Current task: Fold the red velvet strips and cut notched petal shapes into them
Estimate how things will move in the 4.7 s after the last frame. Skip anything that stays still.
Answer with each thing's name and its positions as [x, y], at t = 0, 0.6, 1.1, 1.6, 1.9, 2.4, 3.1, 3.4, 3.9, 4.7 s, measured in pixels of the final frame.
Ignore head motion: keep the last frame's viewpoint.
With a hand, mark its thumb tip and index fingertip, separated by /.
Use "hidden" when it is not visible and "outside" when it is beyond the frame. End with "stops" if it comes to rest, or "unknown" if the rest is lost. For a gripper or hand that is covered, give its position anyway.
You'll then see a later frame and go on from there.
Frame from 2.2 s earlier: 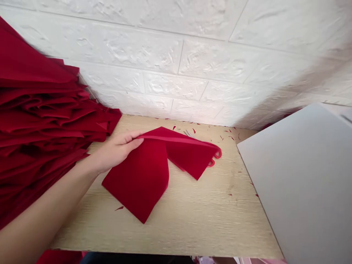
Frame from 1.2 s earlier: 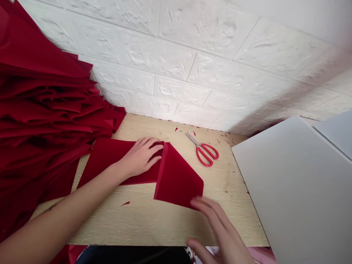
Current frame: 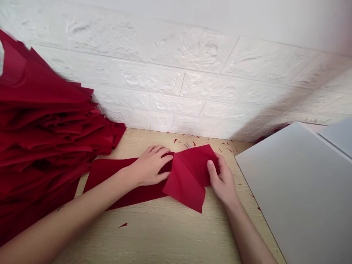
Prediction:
red velvet strip: [154, 187] [151, 183] [157, 183] [155, 181] [152, 180] [152, 178] stops
left hand: [168, 172]/[173, 160] [190, 160]/[184, 152] [202, 149]/[196, 155] [197, 150]/[186, 159] [199, 159]/[192, 168] [202, 159]/[194, 170] [201, 163]/[203, 169] [202, 165]/[203, 172] [201, 165]/[203, 173] [201, 163]/[203, 168]
right hand: [208, 159]/[205, 152] [213, 161]/[207, 154] [212, 160]/[208, 161] [211, 163]/[214, 156] [205, 163]/[204, 160] [205, 167]/[203, 167] stops

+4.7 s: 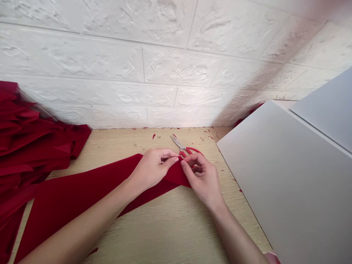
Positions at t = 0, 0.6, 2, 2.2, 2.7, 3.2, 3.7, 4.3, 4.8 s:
left hand: [179, 158]/[182, 162] [178, 160]/[184, 161] [157, 131]/[157, 132] stops
right hand: [182, 161]/[184, 164] [182, 160]/[183, 163] [186, 158]/[189, 170] [187, 157]/[189, 170] [190, 156]/[192, 172] [188, 157]/[185, 160] [189, 157]/[185, 166] stops

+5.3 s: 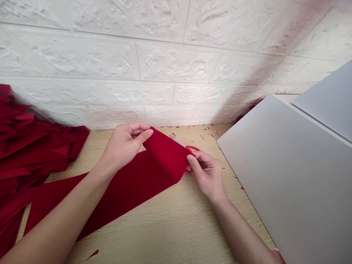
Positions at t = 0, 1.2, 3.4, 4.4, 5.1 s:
red velvet strip: [123, 188] [124, 191] [129, 216] [128, 213] [127, 219]
right hand: [187, 155]/[184, 159] [191, 153]/[185, 155] [202, 165]/[203, 175] [201, 165]/[205, 174] [205, 172]/[207, 181]

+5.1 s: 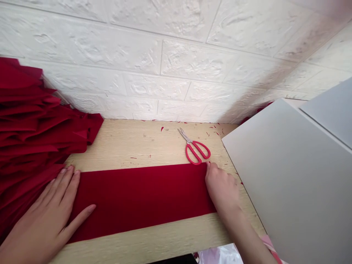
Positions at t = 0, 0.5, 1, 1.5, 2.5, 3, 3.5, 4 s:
red velvet strip: [140, 198] [145, 180] [145, 192] [147, 191] [138, 191] [143, 191] [147, 192] [149, 189]
left hand: [88, 204]/[80, 172] [98, 187]/[86, 157] [89, 198]/[83, 164] [90, 197]/[83, 164] [90, 199]/[79, 163] [91, 198]/[91, 167] [94, 218]/[101, 181] unknown
right hand: [210, 166]/[211, 174] [209, 155]/[209, 160] [213, 169]/[215, 177] [215, 165]/[217, 165] [192, 183]/[199, 161] [200, 182]/[209, 161] [199, 184]/[207, 162] [192, 200]/[189, 177]

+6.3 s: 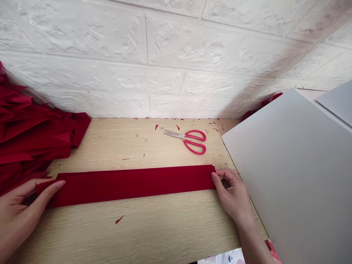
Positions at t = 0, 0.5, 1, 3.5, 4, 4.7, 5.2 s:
red velvet strip: [137, 183] [140, 183] [140, 183] [130, 179] [131, 178] [136, 178] [141, 186]
right hand: [213, 172]/[212, 177] [212, 170]/[212, 177] [211, 171]/[213, 177] [190, 172]/[190, 151] [190, 173]/[190, 151] [190, 173]/[190, 153] [213, 167]/[213, 155]

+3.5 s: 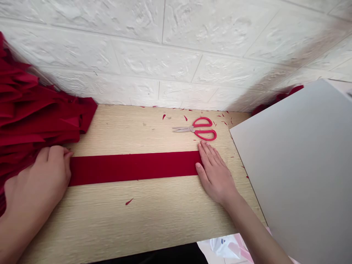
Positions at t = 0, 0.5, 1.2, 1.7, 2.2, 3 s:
red velvet strip: [137, 166] [140, 166] [144, 165] [151, 173] [152, 170] [146, 168]
right hand: [197, 163]/[198, 142] [197, 163]/[199, 142] [197, 164]/[198, 145] [221, 159]/[222, 148] [218, 163]/[216, 165] [214, 161]/[218, 156]

